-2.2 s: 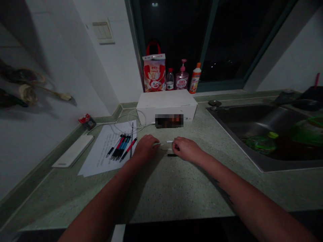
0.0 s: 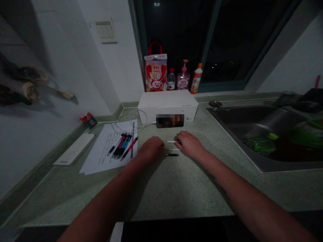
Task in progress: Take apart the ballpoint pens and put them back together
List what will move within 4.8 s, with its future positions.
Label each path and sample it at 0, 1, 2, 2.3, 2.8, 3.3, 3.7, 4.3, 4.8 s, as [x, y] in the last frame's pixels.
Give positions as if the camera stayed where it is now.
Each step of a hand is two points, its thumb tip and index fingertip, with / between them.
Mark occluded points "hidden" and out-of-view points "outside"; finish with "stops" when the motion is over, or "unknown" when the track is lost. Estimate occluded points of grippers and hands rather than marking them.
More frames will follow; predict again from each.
white ballpoint pen barrel: [173, 142] [169, 141] [178, 133] [185, 128] [177, 133] [177, 134] [176, 135] [175, 136] [172, 142]
black pen grip section: [173, 155] [173, 155] [173, 155] [173, 155] [173, 155] [173, 155] [172, 155] [161, 138] [162, 142]
thin white ink refill: [172, 149] [172, 149] [175, 150] [170, 140] [169, 135] [170, 133] [175, 127] [169, 136] hidden
left hand: [162, 147]/[163, 148] [162, 139]/[162, 138] [164, 149]/[166, 150] [161, 141]/[164, 142] [159, 138]/[164, 137] [163, 141]/[161, 129] [171, 155]/[172, 154] [159, 139]/[164, 136] [164, 144]/[168, 142]
right hand: [176, 143]/[176, 142] [173, 144]/[173, 143] [178, 134]/[177, 134] [185, 130]/[183, 127] [178, 135]/[175, 133] [176, 138]/[170, 134] [181, 134]/[176, 129] [181, 139]/[173, 136] [174, 144]/[167, 141]

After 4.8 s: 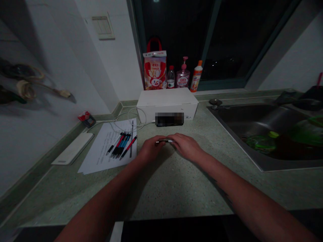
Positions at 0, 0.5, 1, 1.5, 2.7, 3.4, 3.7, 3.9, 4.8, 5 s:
white ballpoint pen barrel: [171, 141] [169, 142] [169, 142] [169, 142] [170, 140] [170, 139] [170, 139] [172, 135] [180, 135] [179, 136]
black pen grip section: [161, 141] [161, 142] [161, 142] [160, 141] [164, 139] [164, 139] [163, 138] [163, 138] [175, 146] [174, 147]
left hand: [163, 143]/[167, 141] [163, 144]/[166, 142] [162, 143]/[166, 142] [165, 143]/[164, 139] [161, 138]/[161, 139] [162, 139]/[161, 139] [161, 138]/[160, 137] [163, 141]/[161, 139] [168, 144]/[167, 145] [171, 147]/[170, 149]
right hand: [174, 143]/[167, 140] [169, 142]/[167, 142] [169, 142]/[168, 143] [169, 143]/[167, 143] [171, 141]/[170, 143] [172, 140]/[170, 143] [172, 139]/[171, 140] [175, 132]/[176, 130] [180, 127]/[180, 120] [179, 127]/[179, 121]

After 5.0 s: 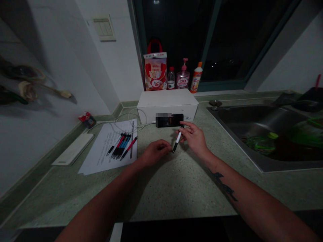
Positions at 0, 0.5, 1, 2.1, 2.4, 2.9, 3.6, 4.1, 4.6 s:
white ballpoint pen barrel: [179, 136] [177, 134] [195, 122] [193, 126] stops
black pen grip section: [175, 147] [174, 144] [198, 127] [198, 132] stops
red ballpoint pen barrel: [132, 144] [132, 144] [132, 144] [152, 137] [158, 135] [174, 134] [172, 142] stops
black pen grip section: [124, 155] [124, 155] [124, 155] [147, 148] [155, 147] [158, 145] [162, 143] stops
left hand: [171, 148]/[170, 149] [173, 153]/[176, 151] [163, 144]/[165, 141] [139, 137]/[139, 136] [159, 137]/[159, 133] [168, 143]/[167, 138] [163, 144]/[166, 144] stops
right hand: [179, 128]/[179, 122] [174, 132]/[174, 126] [194, 128]/[195, 126] [193, 126]/[194, 124] [171, 140]/[169, 137] [168, 141]/[169, 140] [171, 143]/[169, 144] [171, 141]/[171, 144] [170, 143]/[170, 147]

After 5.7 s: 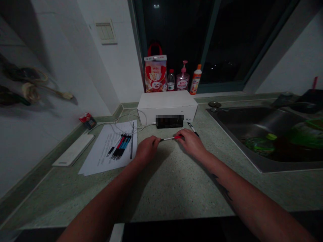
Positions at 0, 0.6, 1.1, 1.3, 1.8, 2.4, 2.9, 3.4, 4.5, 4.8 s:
red ballpoint pen barrel: [179, 137] [177, 135] [170, 141] [169, 140] [176, 132] [173, 142] stops
black pen grip section: [160, 141] [167, 154] [167, 154] [167, 154] [167, 154] [167, 154] [165, 150] [161, 143] [155, 143] [154, 142]
thin white ink refill: [169, 138] [177, 153] [177, 153] [177, 153] [177, 153] [177, 153] [171, 149] [167, 143] [169, 151] [170, 152]
left hand: [158, 139]/[159, 144] [168, 151]/[167, 149] [168, 143]/[170, 145] [165, 143]/[168, 142] [162, 144]/[164, 146] [163, 146]/[164, 144] [167, 152]/[168, 151] [160, 145]/[163, 142] [157, 144]/[158, 145] [157, 143]/[158, 139]
right hand: [178, 138]/[176, 138] [178, 135]/[172, 134] [171, 141]/[170, 135] [172, 140]/[170, 138] [176, 135]/[175, 134] [175, 143]/[173, 141] [170, 145]/[170, 146] [175, 143]/[173, 144] [176, 150]/[174, 153] [174, 149]/[173, 150]

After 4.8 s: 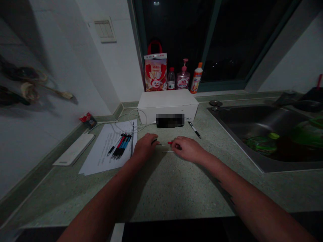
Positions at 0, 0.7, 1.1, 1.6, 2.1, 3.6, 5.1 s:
black pen grip section: [154, 141] [167, 141] [170, 141] [171, 141] [169, 142] [170, 160] [171, 142]
left hand: [157, 142]/[158, 139] [164, 143]/[166, 144] [165, 144]/[165, 150] [165, 144]/[167, 146] [164, 143]/[166, 142] [150, 144]/[155, 141] [167, 145]/[167, 144]
right hand: [174, 148]/[173, 149] [172, 140]/[171, 142] [172, 142]/[171, 142] [170, 143]/[169, 142] stops

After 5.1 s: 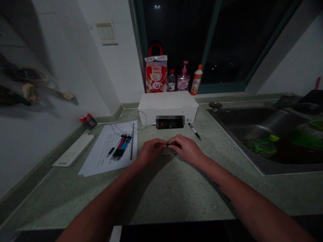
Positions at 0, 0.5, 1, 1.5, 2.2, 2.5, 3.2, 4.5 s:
black pen grip section: [171, 144] [169, 143] [170, 143] [169, 141] [168, 144] [177, 162] stops
left hand: [167, 147]/[167, 146] [165, 145]/[166, 144] [165, 144]/[165, 143] [165, 143]/[165, 142] [166, 147]/[167, 146] [171, 162]/[174, 162] [158, 146]/[160, 148] [165, 153]/[168, 153]
right hand: [170, 146]/[169, 146] [171, 144]/[170, 145] [170, 145]/[170, 141] [171, 143]/[171, 145] [172, 141]/[173, 150] [175, 149]/[175, 151] [177, 151]/[177, 153] [174, 153]/[174, 154]

